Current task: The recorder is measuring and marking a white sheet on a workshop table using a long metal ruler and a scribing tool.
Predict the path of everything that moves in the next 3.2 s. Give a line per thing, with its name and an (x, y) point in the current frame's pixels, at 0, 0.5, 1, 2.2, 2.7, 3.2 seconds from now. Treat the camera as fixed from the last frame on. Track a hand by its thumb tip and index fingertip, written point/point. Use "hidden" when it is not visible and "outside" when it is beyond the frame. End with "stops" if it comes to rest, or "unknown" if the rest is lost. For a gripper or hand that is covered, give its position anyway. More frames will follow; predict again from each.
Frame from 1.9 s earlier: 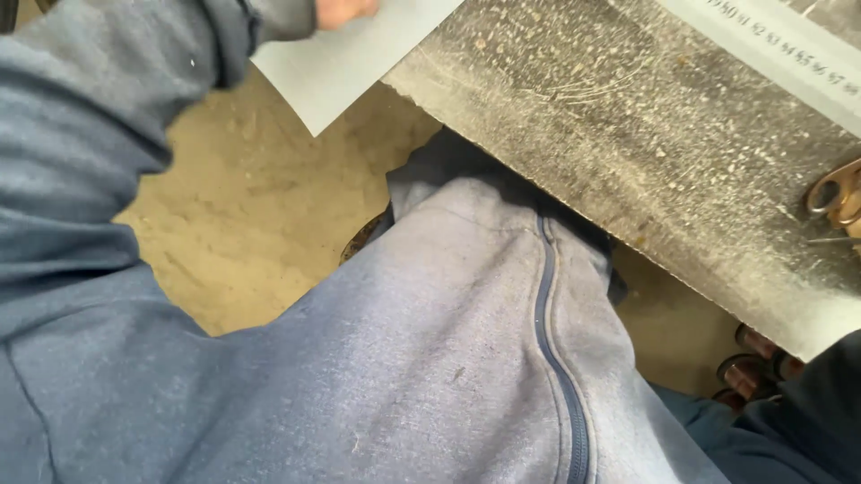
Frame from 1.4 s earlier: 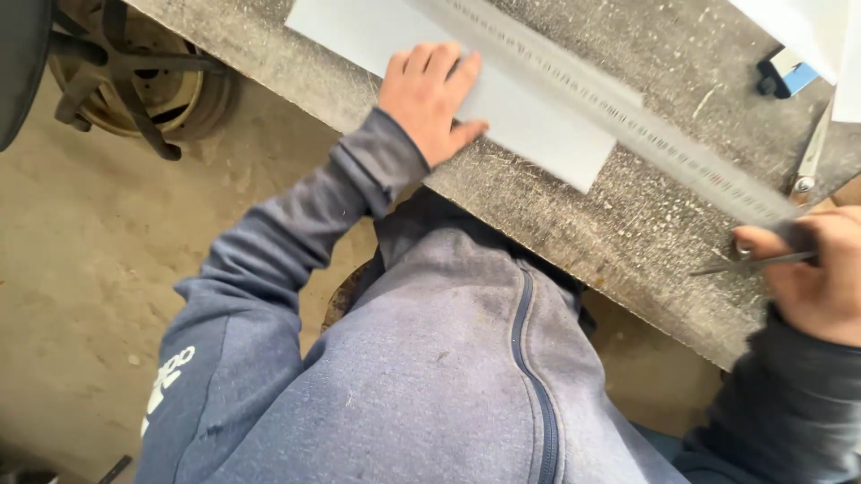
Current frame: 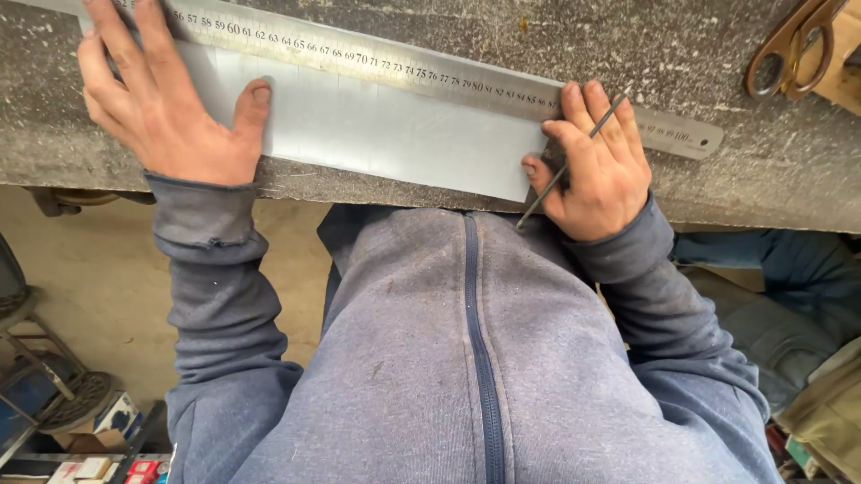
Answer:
white sheet strip: (336, 118) (326, 119) (328, 120) (352, 140) (357, 139) (340, 128)
long metal ruler: (361, 60) (325, 58) (314, 59) (369, 64) (383, 69) (408, 74)
thin metal scribing tool: (572, 159) (577, 157) (575, 155) (583, 142) (583, 145) (565, 151)
left hand: (265, 87)/(143, 1) (262, 93)/(137, 10) (267, 97)/(147, 22) (260, 95)/(141, 35) (264, 96)/(151, 36) (285, 84)/(157, 24)

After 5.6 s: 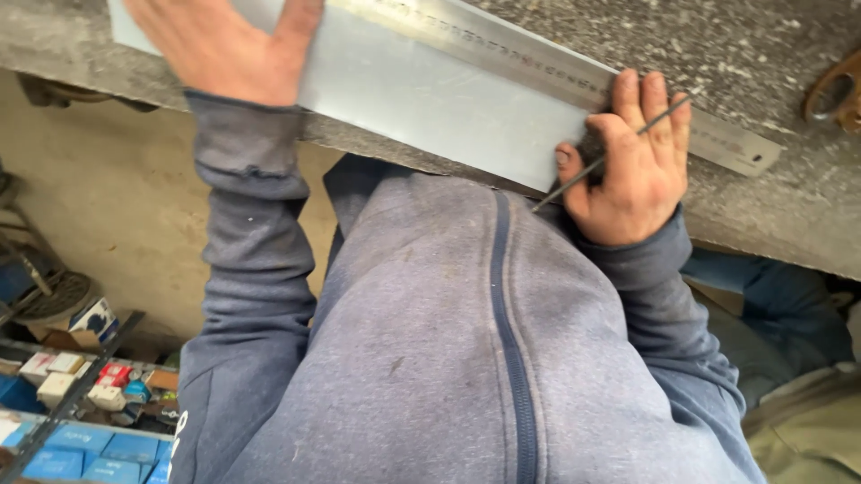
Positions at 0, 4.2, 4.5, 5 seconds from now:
white sheet strip: (377, 74) (299, 81) (292, 87) (288, 80)
long metal ruler: (491, 47) (313, 30) (301, 30) (310, 25)
thin metal scribing tool: (612, 152) outside outside outside
left hand: (317, 3)/outside (363, 152)/(347, 65) (359, 156)/(347, 68) (369, 158)/(347, 62)
right hand: (566, 141)/(598, 117) outside outside outside

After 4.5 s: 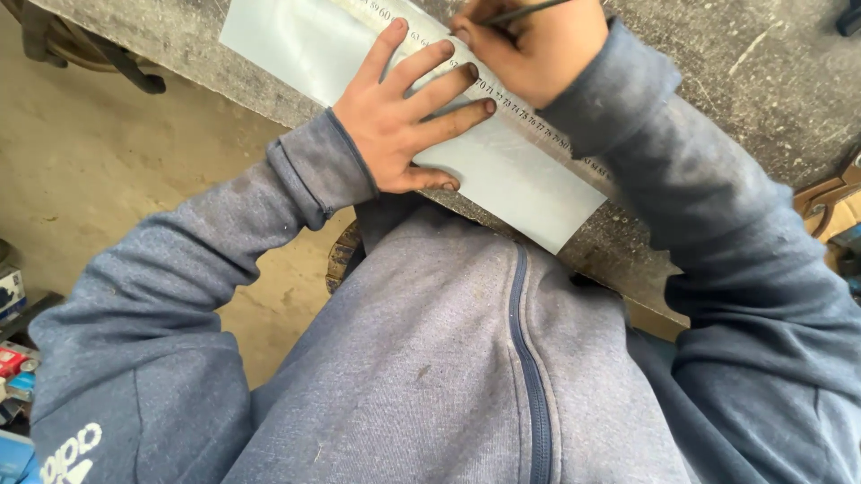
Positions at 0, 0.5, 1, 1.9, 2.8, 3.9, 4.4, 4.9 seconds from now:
white sheet strip: (420, 108) (424, 101) (447, 94) (443, 94) (467, 81) (477, 71) (492, 103) (503, 130)
long metal ruler: (451, 67) (464, 67) (454, 24) (447, 25) (470, 1) (495, 7) (589, 3) outside
thin metal scribing tool: (518, 13) (579, 52) (580, 38) (710, 127) (723, 128) (818, 193) (765, 302) (786, 203)
left hand: (447, 181)/(481, 109) (460, 186)/(485, 105) (514, 216)/(561, 142) (522, 218)/(558, 142) (571, 225)/(613, 163) (587, 220)/(633, 159) (539, 203)/(590, 171) (497, 195)/(541, 200)
right hand: (474, 27)/(472, 29) (525, 62)/(538, 57) (532, 47)/(547, 46) (595, 103)/(631, 117) (608, 106)/(635, 121) (684, 166)/(713, 170) (682, 235)/(745, 205) (738, 150)/(795, 134)

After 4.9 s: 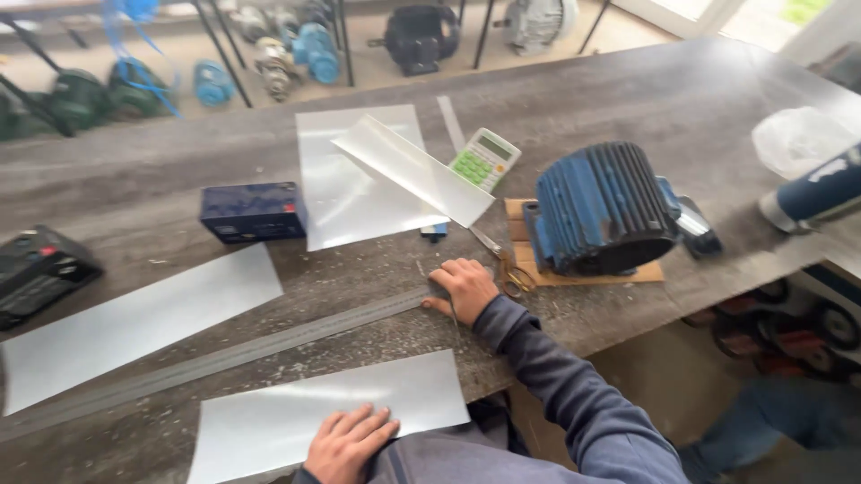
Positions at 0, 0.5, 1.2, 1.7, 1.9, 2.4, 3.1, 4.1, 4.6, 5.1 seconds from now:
white sheet strip: (330, 410) (354, 433) (418, 382) (431, 367) (423, 365) (421, 343) (412, 355) (420, 368) (412, 358) (394, 362)
long metal ruler: (229, 358) (162, 366) stops
thin metal scribing tool: (451, 302) (418, 288) (382, 281) stops
left hand: (368, 441)/(391, 416) (392, 441)/(390, 440) (309, 441)/(314, 418) (336, 413)/(338, 389) (333, 418)/(326, 400) (332, 420)/(327, 406) (312, 419)/(310, 413) (325, 402)/(320, 399) (341, 392)/(335, 388) (311, 386)/(307, 381)
right hand: (425, 303)/(434, 277) (450, 304)/(436, 259) (501, 346)/(499, 324) (352, 408)/(345, 387) (342, 416)/(337, 397) (342, 415)/(338, 403) (328, 422)/(345, 399) (344, 406)/(361, 382) (348, 386)/(355, 379) (354, 379)/(348, 366)

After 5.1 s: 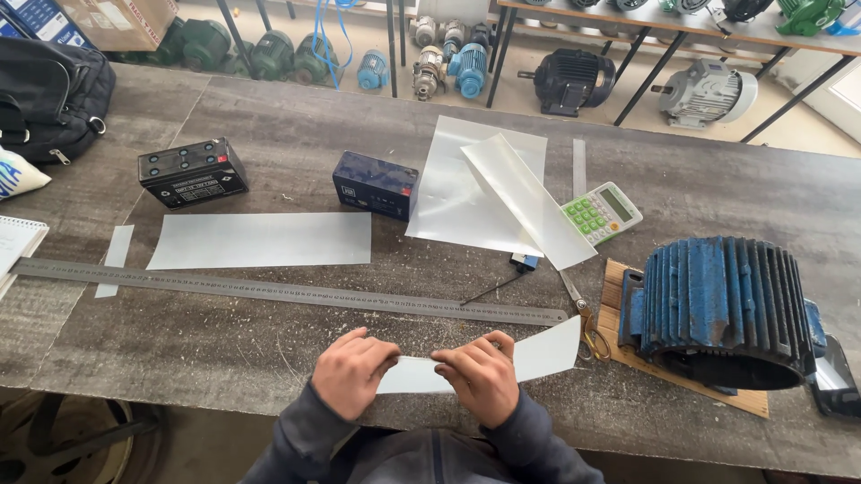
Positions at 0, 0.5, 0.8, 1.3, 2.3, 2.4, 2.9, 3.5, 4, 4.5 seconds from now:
white sheet strip: (478, 366) (460, 369) (453, 377) (440, 372) (425, 371) (422, 371) (409, 365) (394, 363) (372, 350) (364, 355)
left hand: (397, 359)/(395, 353) (416, 366)/(426, 359) (410, 362)/(419, 356) (432, 364)/(430, 361) (434, 363)/(435, 360) (430, 364)/(434, 362) (417, 363)/(428, 360) (430, 363)/(427, 360) (412, 346)/(408, 344) (429, 360)/(432, 356)
right hand: (437, 367)/(435, 353) (440, 362)/(446, 360) (436, 371)/(457, 358) (446, 372)/(448, 362) (449, 364)/(450, 357) (448, 362)/(450, 358) (441, 368)/(467, 364) (450, 359)/(453, 357) (450, 356)/(456, 340) (450, 355)/(449, 351)

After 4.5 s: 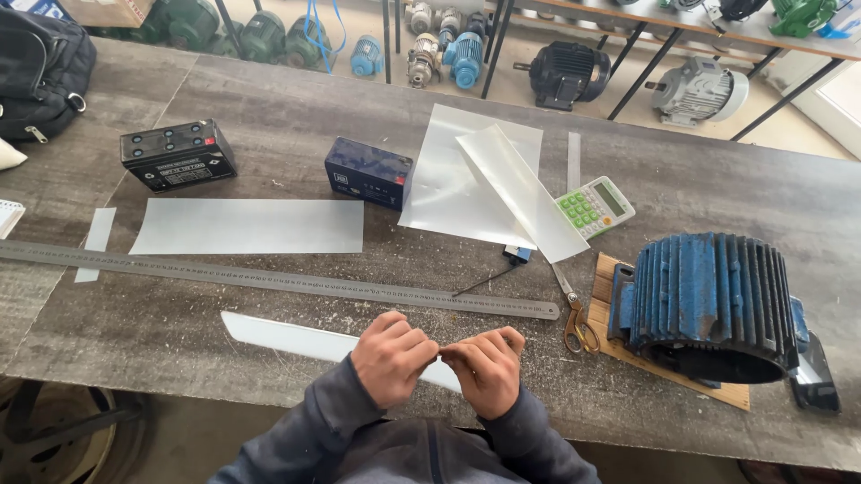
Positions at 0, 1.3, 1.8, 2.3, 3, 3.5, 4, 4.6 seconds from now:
white sheet strip: (361, 350) (346, 357) (346, 342) (333, 340) (330, 342) (339, 360) (333, 357) (381, 334)
left hand: (426, 358)/(430, 354) (432, 354)/(436, 350) (426, 350)/(435, 344) (440, 350)/(442, 340) (434, 347)/(438, 343) (441, 332)/(438, 329) (436, 345)/(431, 338) (386, 326)/(381, 313)
right hand: (447, 354)/(446, 349) (451, 358)/(452, 349) (445, 347)/(457, 346) (454, 350)/(457, 342) (445, 352)/(464, 349) (458, 335)/(459, 330) (461, 343)/(461, 332) (544, 302)/(559, 274)

